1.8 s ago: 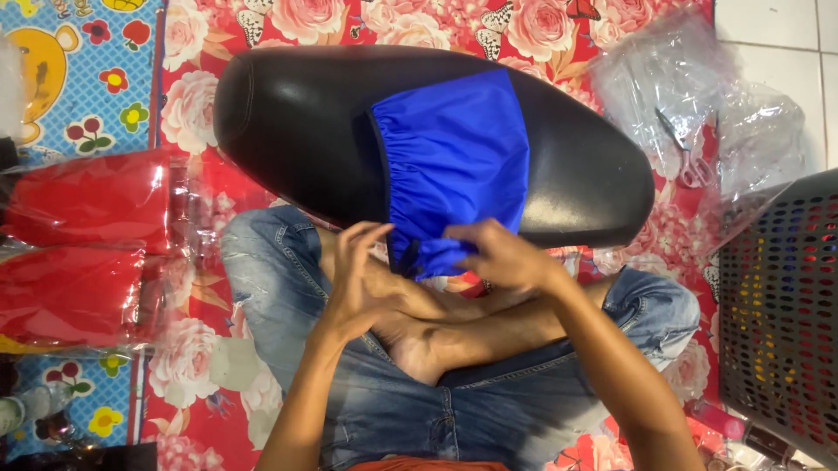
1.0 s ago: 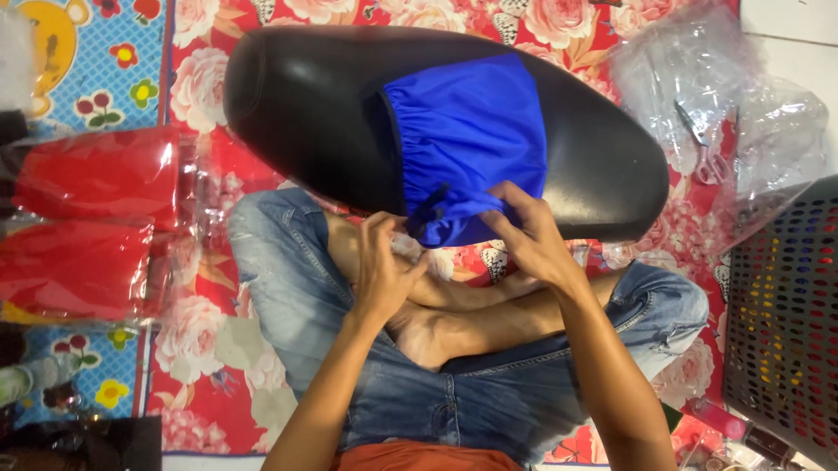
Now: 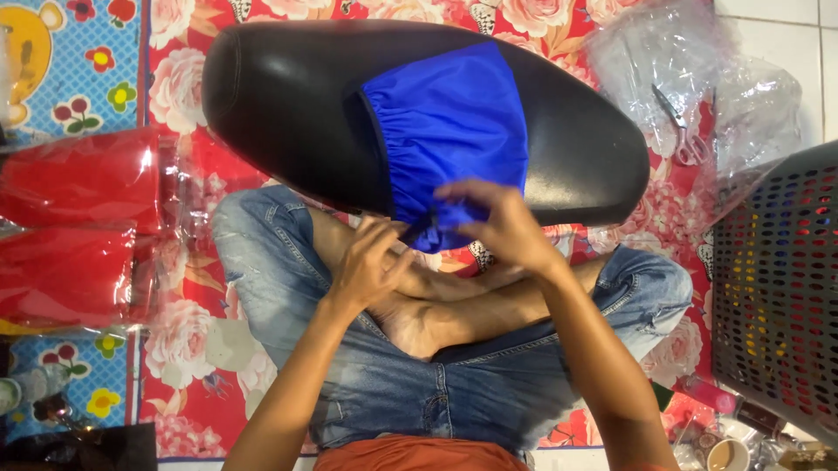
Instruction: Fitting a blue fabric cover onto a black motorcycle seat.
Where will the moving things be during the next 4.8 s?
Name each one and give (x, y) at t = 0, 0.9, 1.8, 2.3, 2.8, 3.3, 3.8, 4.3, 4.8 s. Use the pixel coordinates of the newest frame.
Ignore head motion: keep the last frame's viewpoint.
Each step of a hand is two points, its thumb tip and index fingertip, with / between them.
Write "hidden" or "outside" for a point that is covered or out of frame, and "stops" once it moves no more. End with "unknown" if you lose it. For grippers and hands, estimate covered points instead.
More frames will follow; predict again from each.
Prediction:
blue fabric seat cover: (449, 141) (446, 133) (454, 139) (457, 135) (446, 151) (441, 141) (444, 134) (455, 118) (459, 118)
left hand: (411, 250)/(409, 234) (399, 187)/(388, 180) (390, 169)/(377, 152) (395, 166)/(379, 153) (394, 169)/(377, 157) (395, 168)/(379, 157) (391, 173)/(376, 166) (417, 191)/(403, 116) (405, 105)/(384, 86)
right hand: (447, 231)/(437, 201) (447, 142)/(442, 125) (480, 193)/(484, 189) (430, 148)/(431, 118) (418, 116)/(413, 81) (435, 111)/(440, 69) (426, 215)/(411, 161) (450, 153)/(433, 161) (494, 91)/(498, 81)

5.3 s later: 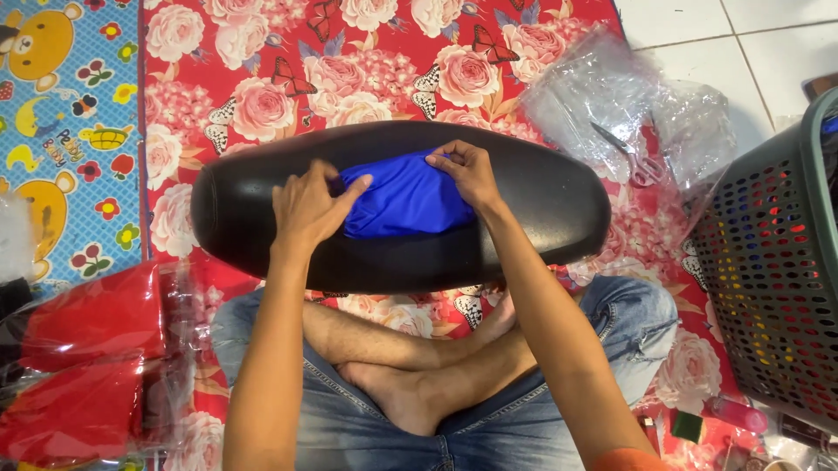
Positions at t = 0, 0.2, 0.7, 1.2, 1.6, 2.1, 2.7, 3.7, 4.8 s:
blue fabric seat cover: (406, 195) (407, 194) (400, 193) (402, 199) (407, 197) (402, 187) (402, 194) (416, 134) (424, 189)
left hand: (365, 180)/(336, 175) (365, 178)/(348, 180) (358, 176)/(340, 189) (358, 182)/(343, 187) (358, 183)/(341, 187) (359, 188)/(337, 180) (358, 185)/(331, 183) (409, 183)/(417, 161) (367, 150)/(358, 132)
right hand: (427, 155)/(431, 152) (434, 156)/(450, 149) (449, 176)/(453, 151) (445, 150)/(457, 144) (451, 154)/(458, 140) (484, 154)/(481, 149) (397, 201)/(406, 162) (444, 175)/(424, 167) (466, 229)/(462, 231)

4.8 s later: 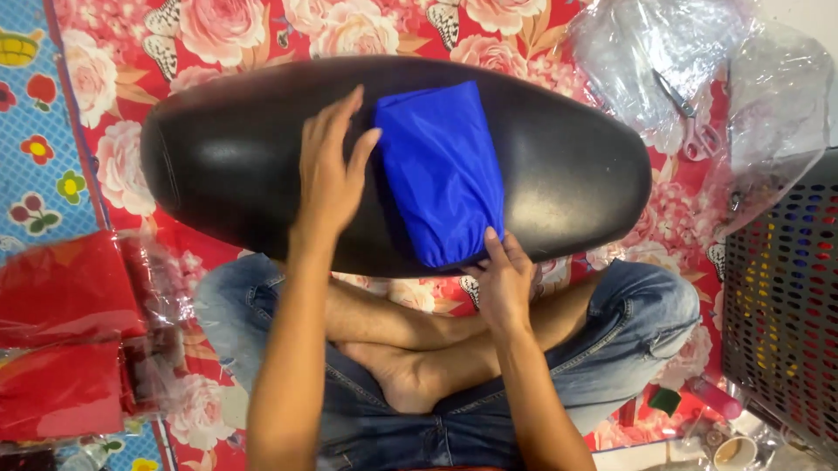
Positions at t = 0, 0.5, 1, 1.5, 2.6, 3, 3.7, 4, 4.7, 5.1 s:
blue fabric seat cover: (441, 173) (444, 172) (450, 166) (453, 172) (455, 180) (457, 179) stops
left hand: (374, 135)/(361, 106) (387, 114)/(389, 109) (386, 142)/(378, 126) (380, 160)/(373, 156) (384, 177)/(375, 167) (373, 167)/(368, 166) (377, 183)/(377, 179) (383, 174)/(377, 177) (400, 133)/(390, 139) (404, 120)/(392, 130)
right hand: (489, 231)/(481, 230) (505, 227)/(495, 223) (517, 201)/(510, 198) (526, 181)/(520, 181) (524, 186)/(517, 188) (533, 183)/(534, 183) (540, 188)/(565, 179) (560, 183)/(548, 181) (558, 185)/(563, 178) (558, 181)/(561, 178)

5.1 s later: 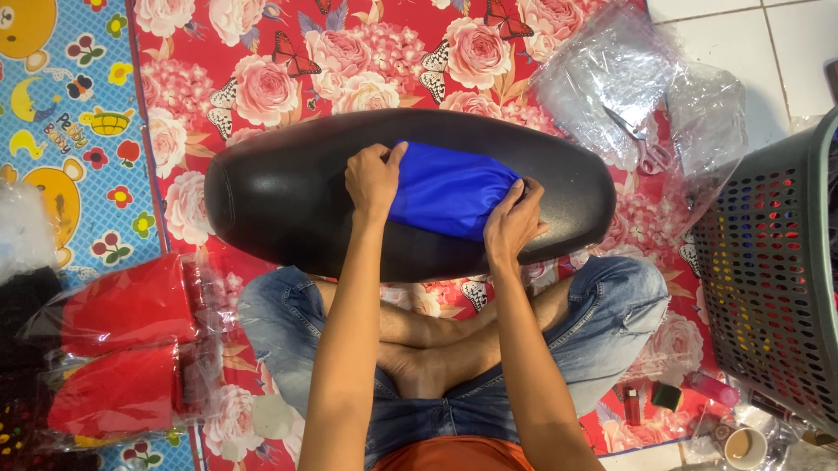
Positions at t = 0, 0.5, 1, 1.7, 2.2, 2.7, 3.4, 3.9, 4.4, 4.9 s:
left hand: (401, 148)/(392, 157) (406, 132)/(397, 147) (406, 134)/(395, 148) (462, 187)/(462, 152) (405, 191)/(389, 195) (400, 205)/(383, 200) (389, 204)/(386, 201) (387, 219)/(378, 207) (395, 208)/(383, 201) (389, 210)/(386, 212)

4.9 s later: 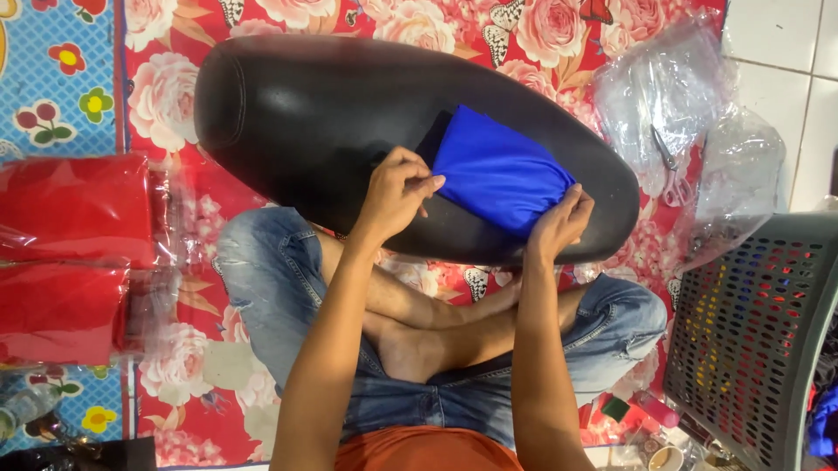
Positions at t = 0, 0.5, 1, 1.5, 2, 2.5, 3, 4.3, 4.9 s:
left hand: (441, 181)/(435, 183) (442, 163)/(424, 177) (460, 135)/(433, 146) (456, 129)/(440, 139) (455, 134)/(440, 144) (459, 132)/(463, 124) (502, 183)/(515, 136) (531, 213)/(551, 170) (452, 145)/(443, 126)
right hand: (580, 187)/(567, 191) (580, 188)/(565, 193) (583, 189)/(567, 193) (585, 188)/(571, 194) (544, 178)/(573, 164) (481, 200)/(512, 149) (490, 205)/(520, 152) (522, 208)/(543, 167) (522, 205)/(545, 162)

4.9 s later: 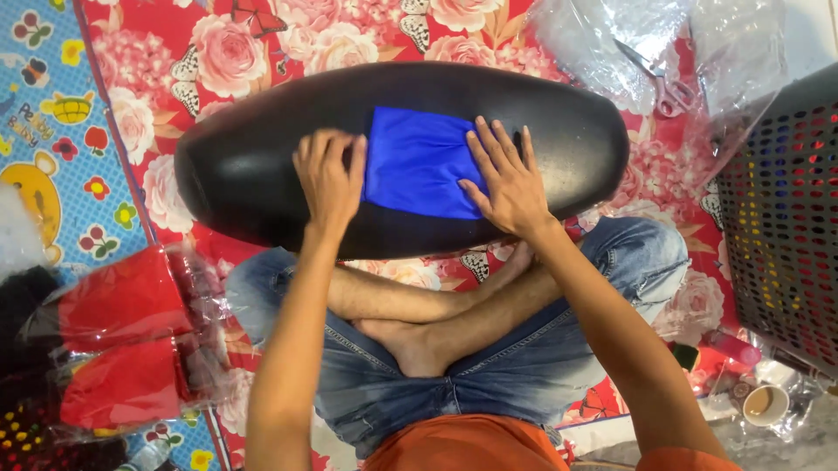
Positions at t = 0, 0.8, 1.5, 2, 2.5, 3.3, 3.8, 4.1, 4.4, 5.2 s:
blue fabric seat cover: (427, 162) (432, 166) (414, 167) (416, 167) (419, 171) (417, 167) (433, 164) (441, 164) (438, 162) (448, 169)
left hand: (373, 150)/(359, 136) (358, 205)/(352, 196) (355, 208)/(349, 195) (361, 208)/(354, 190) (362, 210)/(355, 194) (373, 204)/(363, 201) (377, 199)/(368, 200) (376, 198)/(359, 187) (373, 191)/(365, 187) (389, 177)/(382, 188)
right hand: (458, 183)/(466, 134) (368, 196)/(353, 194) (351, 198)/(350, 199) (354, 192)/(347, 192) (357, 201)/(345, 196) (430, 222)/(450, 157) (449, 207)/(506, 153) (506, 177)/(536, 176) (503, 166)/(517, 169) (510, 159)/(522, 164)

